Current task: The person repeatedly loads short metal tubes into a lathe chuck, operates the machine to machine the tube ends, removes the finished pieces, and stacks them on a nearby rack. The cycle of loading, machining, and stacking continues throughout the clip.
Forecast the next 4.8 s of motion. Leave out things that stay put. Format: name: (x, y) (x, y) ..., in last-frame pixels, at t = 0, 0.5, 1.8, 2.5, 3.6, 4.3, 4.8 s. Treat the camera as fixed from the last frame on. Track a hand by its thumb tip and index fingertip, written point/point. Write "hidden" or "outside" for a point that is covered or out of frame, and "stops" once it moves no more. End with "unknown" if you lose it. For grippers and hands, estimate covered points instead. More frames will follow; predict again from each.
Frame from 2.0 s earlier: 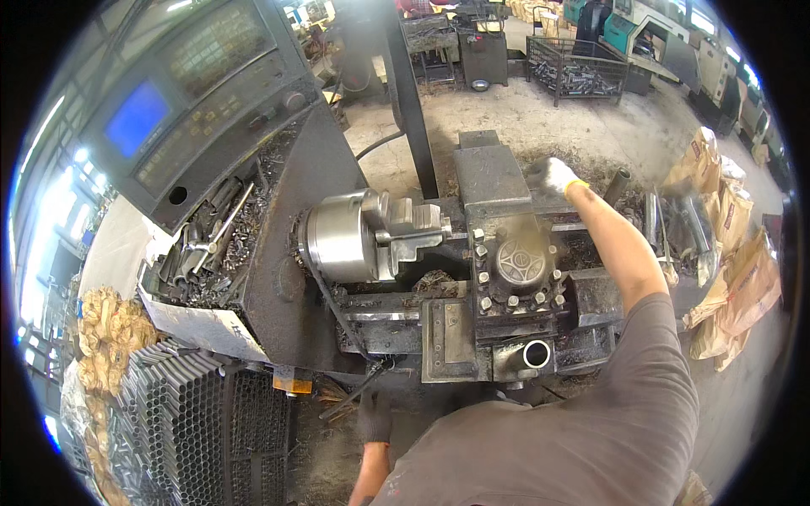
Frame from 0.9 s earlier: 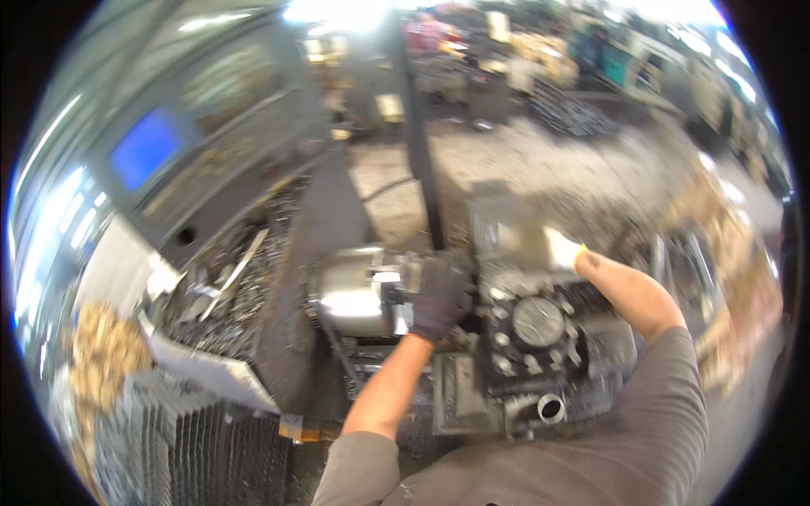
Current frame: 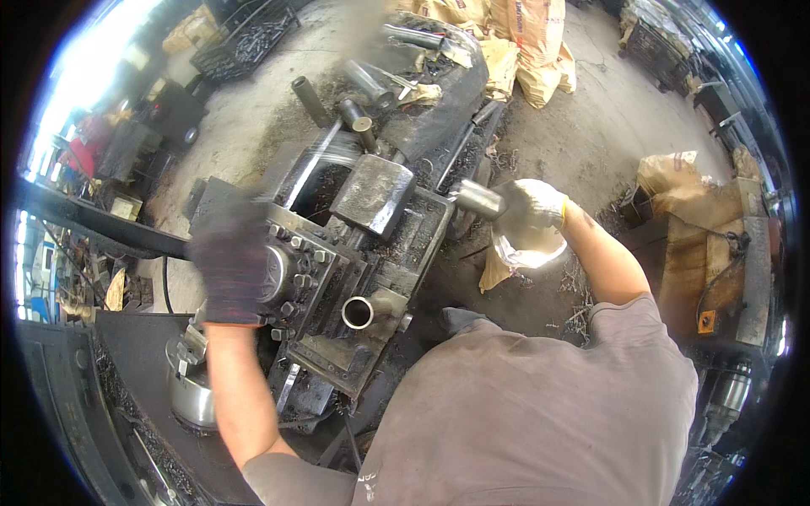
short steel tube: (372, 310) (368, 318) (218, 312) (209, 327) hidden hidden hidden
left hand: (259, 213)/(254, 195) (186, 305)/(164, 297) (334, 499)/(338, 491) (109, 385)/(84, 395) (575, 396)/(577, 392) (544, 447)/(547, 440) (533, 462)/(533, 454)
right hand: (496, 228)/(488, 211) (378, 331)/(344, 310) (219, 296)/(188, 281) (377, 295)/(358, 291) outside outside outside

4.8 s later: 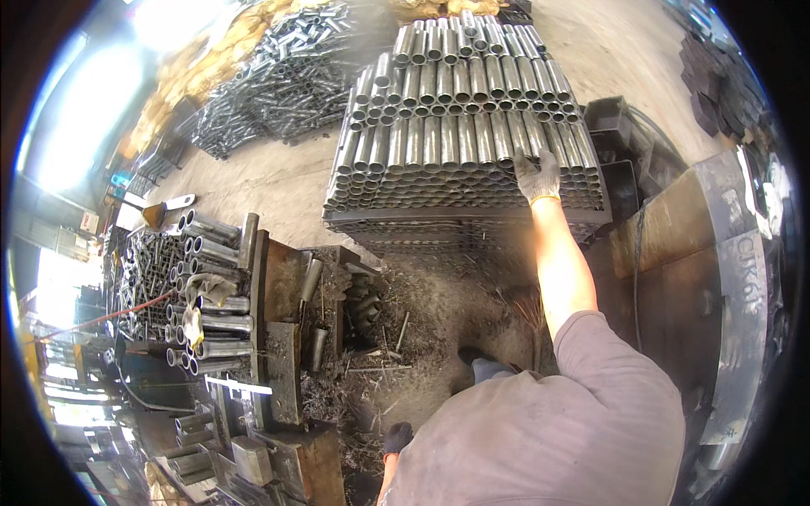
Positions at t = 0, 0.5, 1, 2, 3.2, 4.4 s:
short steel tube: hidden hidden hidden outside (226, 504) (224, 488)
short steel tube: (519, 137) (526, 148) (382, 459) outside stops
short steel tube: (537, 135) (545, 140) (380, 447) outside stops
left hand: (407, 423)/(409, 424) (413, 435)/(409, 435) (384, 465)/(366, 455) outside outside (231, 503)/(220, 502)
right hand: (543, 146)/(532, 149) (544, 160)/(546, 151) (395, 462)/(389, 456) outside (239, 501)/(232, 488) (238, 477)/(240, 479)

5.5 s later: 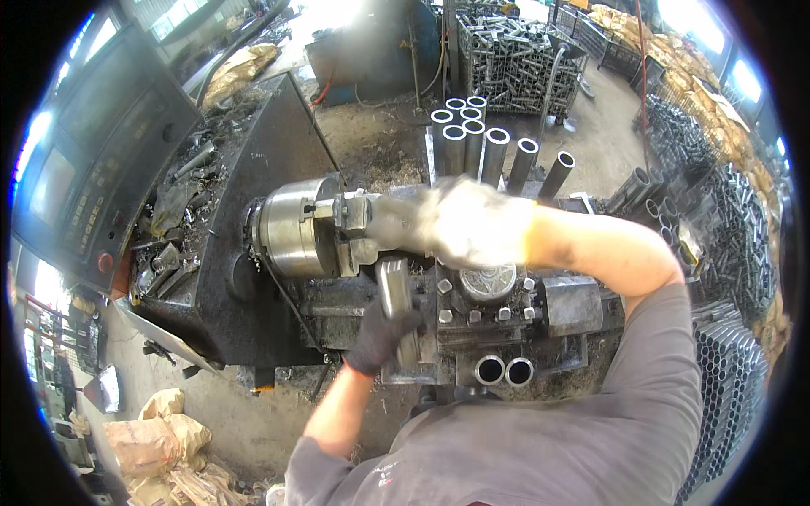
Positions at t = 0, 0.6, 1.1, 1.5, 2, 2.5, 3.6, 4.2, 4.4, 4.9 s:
short steel tube: (399, 310) (440, 218) (382, 211) (395, 224) (395, 224) (395, 224) hidden hidden hidden hidden
short steel tube: hidden hidden hidden (496, 194) (609, 214) (446, 464) outside outside stops
left hand: (423, 314)/(418, 299) (301, 368)/(310, 368) (250, 391)/(262, 399) (218, 389)/(200, 389) (144, 220)/(119, 212) (445, 446)/(425, 419) outside outside outside outside
right hand: (425, 230)/(393, 219) (476, 228)/(479, 215) (408, 223)/(390, 194) (517, 211)/(515, 193) (599, 209)/(605, 183) (435, 468)/(414, 458) outside outside unknown

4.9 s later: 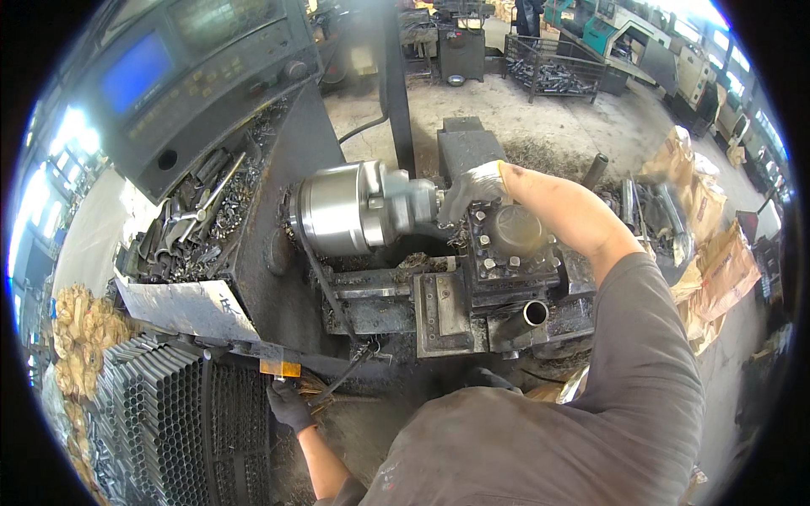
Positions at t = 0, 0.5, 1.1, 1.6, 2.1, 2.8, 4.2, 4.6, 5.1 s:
short steel tube: (424, 202) (424, 202) (424, 202) (424, 202) (434, 196) (475, 202) hidden hidden hidden
short steel tube: (521, 321) (521, 321) (521, 321) (521, 321) (521, 321) (521, 321) (469, 169) (454, 205) (421, 198)
tangle of curly metal shavings: (449, 220) (449, 209) (457, 180) (530, 109) hidden hidden hidden hidden hidden
left hand: (279, 379)/(275, 381) (333, 379)/(332, 377) (360, 392)/(361, 394) (369, 397)/(367, 398) (432, 237)/(438, 200) (443, 215)/(444, 184) (359, 324)/(357, 317) (270, 392)/(281, 387) (274, 386)/(282, 382)
right hand: (458, 218)/(439, 220) (461, 178)/(446, 157) (504, 144)/(508, 145) (542, 104)/(545, 103) (443, 222)/(426, 204) (499, 212)/(499, 208) (514, 187)/(508, 178) (477, 212)/(469, 207) (463, 193)/(450, 160)

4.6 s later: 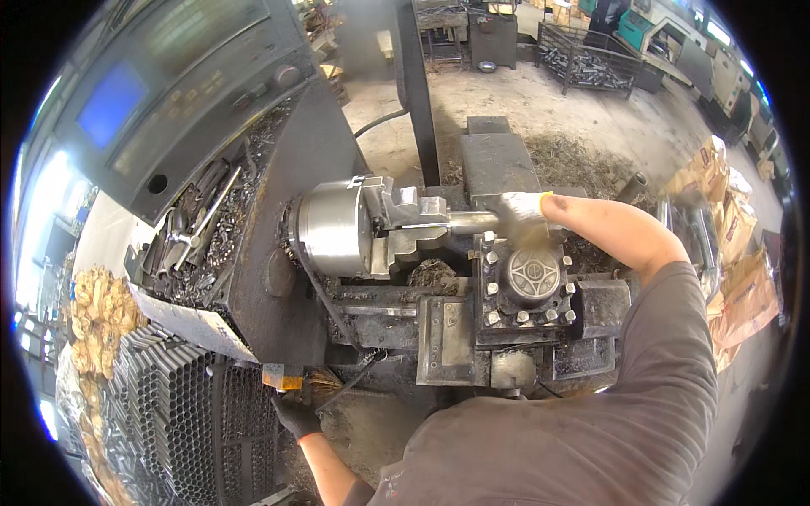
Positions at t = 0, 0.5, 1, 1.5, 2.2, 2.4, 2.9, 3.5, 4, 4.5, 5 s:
short steel tube: (471, 223) (430, 224) (430, 224) (430, 224) hidden hidden hidden hidden hidden hidden hidden
left hand: (275, 394)/(286, 388) (278, 390)/(286, 386) (268, 159)/(235, 133) (393, 327)/(380, 309) outside outside/(501, 503) outside outside outside (501, 499)/(506, 494) outside
right hand: (496, 232)/(488, 224) (478, 219)/(467, 177) (572, 348)/(558, 330) (504, 393)/(481, 389) (420, 415)/(424, 409) (385, 440)/(389, 436) (318, 490)/(322, 489) outside unknown

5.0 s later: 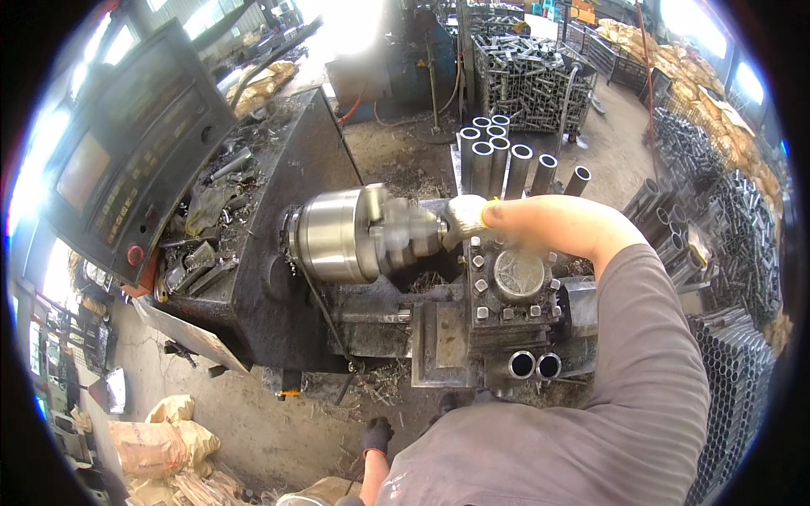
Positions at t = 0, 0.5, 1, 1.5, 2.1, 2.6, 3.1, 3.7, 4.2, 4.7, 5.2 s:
short steel tube: (437, 228) (500, 220) (507, 227) hidden hidden hidden hidden (596, 197) (608, 435) (468, 497) outside
short steel tube: (514, 367) (514, 367) (511, 369) (466, 343) (470, 231) (467, 231) (432, 234) (432, 234) (432, 234) (432, 234) hidden
left hand: (390, 423)/(387, 419) (373, 420)/(375, 423) (504, 392)/(500, 353) (483, 331)/(480, 312) (325, 390)/(336, 391) (266, 403)/(286, 409) (272, 399)/(287, 405) (174, 221)/(152, 208) (374, 393)/(366, 385) outside outside
right hand: (453, 244)/(453, 232) (519, 239)/(511, 231) (539, 203)/(533, 188) (474, 286)/(462, 275) (499, 243)/(501, 231) (499, 246)/(496, 232) (483, 237)/(472, 226) (594, 191)/(597, 180) (600, 427)/(589, 396) (474, 473)/(457, 460) outside

